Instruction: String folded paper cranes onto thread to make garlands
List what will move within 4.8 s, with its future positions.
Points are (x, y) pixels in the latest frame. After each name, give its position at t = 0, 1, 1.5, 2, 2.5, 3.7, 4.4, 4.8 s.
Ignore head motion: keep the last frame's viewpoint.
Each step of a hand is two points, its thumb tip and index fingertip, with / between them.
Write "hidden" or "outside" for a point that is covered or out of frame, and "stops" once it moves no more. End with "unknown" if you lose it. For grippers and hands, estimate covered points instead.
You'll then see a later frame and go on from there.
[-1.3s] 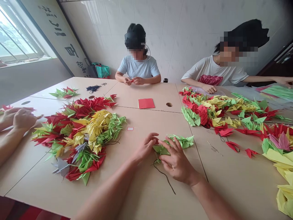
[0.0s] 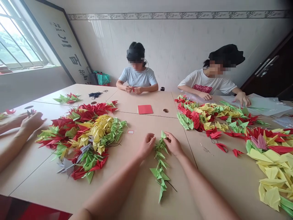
green paper crane garland: (161, 165) (159, 141) (160, 141) (161, 139) (160, 138) (161, 140) stops
left hand: (156, 137)/(155, 136) (160, 122)/(157, 124) (160, 121)/(158, 126) (160, 121)/(160, 125) (160, 121)/(159, 125) (158, 120)/(156, 124) (162, 125)/(162, 124) (161, 123)/(159, 123)
right hand: (164, 139)/(162, 133) (159, 122)/(160, 127) (161, 123)/(161, 127) (161, 123)/(162, 126) (161, 121)/(161, 124) (166, 121)/(167, 124) (162, 125)/(165, 127) (164, 121)/(163, 124)

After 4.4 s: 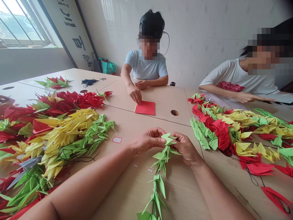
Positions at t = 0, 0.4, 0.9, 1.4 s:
left hand: (165, 141)/(165, 137) (164, 136)/(160, 134) (165, 136)/(159, 131) (164, 131)/(162, 132)
right hand: (166, 140)/(171, 143) (170, 135)/(167, 137) (170, 136)/(164, 139) (169, 137)/(169, 137)

